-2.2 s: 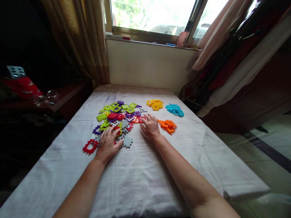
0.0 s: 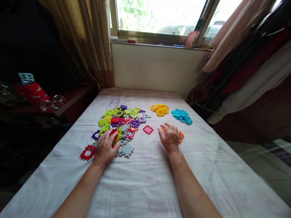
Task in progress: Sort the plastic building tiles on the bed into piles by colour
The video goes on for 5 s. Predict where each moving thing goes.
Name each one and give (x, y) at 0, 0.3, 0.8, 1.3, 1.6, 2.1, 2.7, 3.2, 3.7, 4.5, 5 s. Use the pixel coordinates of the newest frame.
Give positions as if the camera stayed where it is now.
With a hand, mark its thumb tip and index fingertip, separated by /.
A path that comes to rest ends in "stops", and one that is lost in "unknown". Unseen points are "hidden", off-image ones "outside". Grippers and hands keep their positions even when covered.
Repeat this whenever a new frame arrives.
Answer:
orange lattice tile: (164, 130) (171, 131) (171, 131) (171, 131) (171, 131) hidden hidden hidden hidden hidden hidden
orange lattice tile: (133, 129) (134, 130) (135, 133) (138, 136) (142, 137) (169, 130) hidden hidden hidden hidden hidden
pile of orange tiles: (180, 136) (180, 136) (180, 136) (180, 136) (180, 136) (174, 133) (187, 127) (190, 134) (190, 134) (188, 122) (192, 127)
pile of blue tiles: (182, 116) (182, 116) (182, 116) (182, 116) (182, 116) (182, 116) (182, 116) (181, 113) stops
left hand: (118, 141)/(117, 132) (118, 141)/(118, 133) (118, 142)/(119, 134) (119, 142)/(119, 134) (119, 142)/(119, 134) (119, 142)/(119, 134) (118, 142)/(119, 134) (118, 142)/(119, 134) (118, 142)/(118, 134) (119, 142)/(119, 134) (99, 135)/(99, 128)
right hand: (158, 129)/(158, 127) (135, 133)/(133, 130) (138, 136)/(138, 134) (135, 139)/(141, 136) (142, 140)/(143, 135) (172, 134)/(175, 128) (181, 128)/(180, 126) (177, 121)/(176, 120) (177, 116)/(176, 115) (183, 122)/(184, 119) (144, 136)/(142, 129)

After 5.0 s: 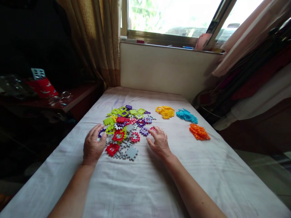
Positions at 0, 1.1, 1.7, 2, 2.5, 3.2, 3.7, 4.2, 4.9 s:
yellow triangle tile: hidden hidden (110, 121) (109, 121) (139, 139) (193, 133) stops
left hand: (104, 133)/(105, 126) (113, 120)/(116, 119) (108, 123)/(109, 119) (108, 121)/(109, 120) (138, 141)/(138, 139) (112, 131)/(112, 126) (109, 129)/(109, 126) (102, 128)/(101, 126) (113, 132)/(114, 130)
right hand: (148, 137)/(147, 130) (142, 137)/(139, 134) (142, 138)/(139, 136) (142, 139)/(139, 136) (143, 139)/(140, 138) (197, 134)/(199, 134) (171, 135)/(168, 133) (140, 158)/(138, 150) (138, 160)/(136, 150)

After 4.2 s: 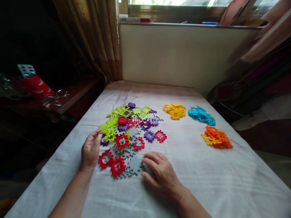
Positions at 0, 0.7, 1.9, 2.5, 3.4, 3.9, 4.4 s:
red square tile: (118, 167) (118, 167) (178, 148) (180, 151) (180, 151) hidden hidden
red arch-window tile: (106, 159) (106, 159) (105, 161) (125, 163) (179, 147) (181, 155) (181, 155)
red square window tile: (122, 142) (122, 142) (122, 142) (122, 142) (123, 140) (123, 146) (154, 153)
left hand: (100, 135)/(100, 131) (112, 139)/(114, 136) (112, 157)/(103, 145) (124, 164)/(121, 148) (122, 146)/(121, 141) (125, 151)/(126, 146) (142, 161)/(143, 150)
right hand: (143, 172)/(141, 162) (141, 174)/(139, 161) (176, 149)/(179, 142) (176, 150)/(172, 147) (184, 146)/(184, 141) (179, 153)/(174, 147) (163, 158)/(160, 157)

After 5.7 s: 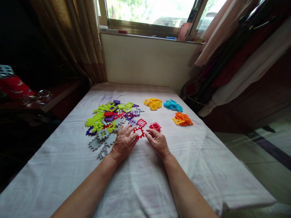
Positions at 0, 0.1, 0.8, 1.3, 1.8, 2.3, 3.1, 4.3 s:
red square frame tile: (139, 133) (139, 133) (163, 127) stops
red four-pane tile: hidden hidden (108, 126) (108, 126) (105, 126) (106, 124) (148, 128) (157, 127)
left hand: (136, 138)/(138, 136) (138, 139)/(139, 138) (115, 133)/(116, 130) (107, 131)/(103, 125) (103, 128)/(104, 124) (106, 127)/(104, 127) (135, 138)/(136, 127) (101, 127)/(102, 126)
right hand: (146, 134)/(145, 132) (143, 136)/(142, 133) (168, 126)/(169, 125) (168, 128)/(167, 126) (167, 128)/(166, 127) (167, 127)/(166, 126) (152, 129)/(152, 125) (175, 121)/(175, 121)

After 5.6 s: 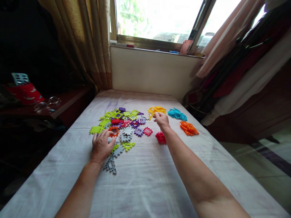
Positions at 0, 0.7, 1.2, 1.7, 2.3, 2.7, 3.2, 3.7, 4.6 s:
orange square frame tile: (114, 131) (129, 138) (140, 136) (190, 132) (188, 133) hidden hidden hidden hidden
solid red square tile: (115, 121) (115, 121) (115, 121) (115, 121) (115, 121) (115, 121) (117, 121) (158, 133) (159, 122)
left hand: (114, 137)/(113, 136) (127, 144)/(125, 133) (130, 145)/(129, 133) (111, 135)/(110, 128) (105, 133)/(102, 128) (96, 130)/(96, 127) (98, 130)/(97, 127) (99, 131)/(97, 127) (100, 131)/(97, 127)
right hand: (154, 113)/(153, 117) (134, 137)/(134, 136) (144, 133)/(144, 134) (193, 132)/(193, 132) (167, 127)/(163, 125) (119, 125)/(120, 120) (117, 123)/(119, 118) (157, 138)/(159, 130) (149, 132)/(151, 129)

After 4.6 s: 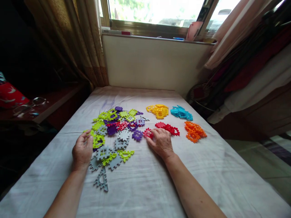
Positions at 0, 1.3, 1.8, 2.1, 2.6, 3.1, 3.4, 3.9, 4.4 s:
red lattice tile: (148, 133) (161, 128) hidden hidden hidden hidden hidden hidden hidden
purple four-pane tile: (137, 136) (125, 142) (136, 146) stops
solid purple square tile: (111, 130) (111, 130) (105, 140) (105, 143) stops
red triangle tile: hidden hidden (111, 130) (111, 130) (112, 128) (155, 126) (154, 128) (160, 127) (160, 127)
red triangle tile: hidden hidden hidden hidden hidden (132, 125) (132, 125) (136, 125) (136, 130)
right hand: (149, 136)/(150, 132) (126, 143)/(127, 141) (105, 145)/(105, 140) (118, 130)/(119, 133) (111, 133)/(113, 127) (155, 130)/(155, 125) (154, 131)/(153, 127) (139, 129)/(138, 125) (138, 131)/(137, 131)

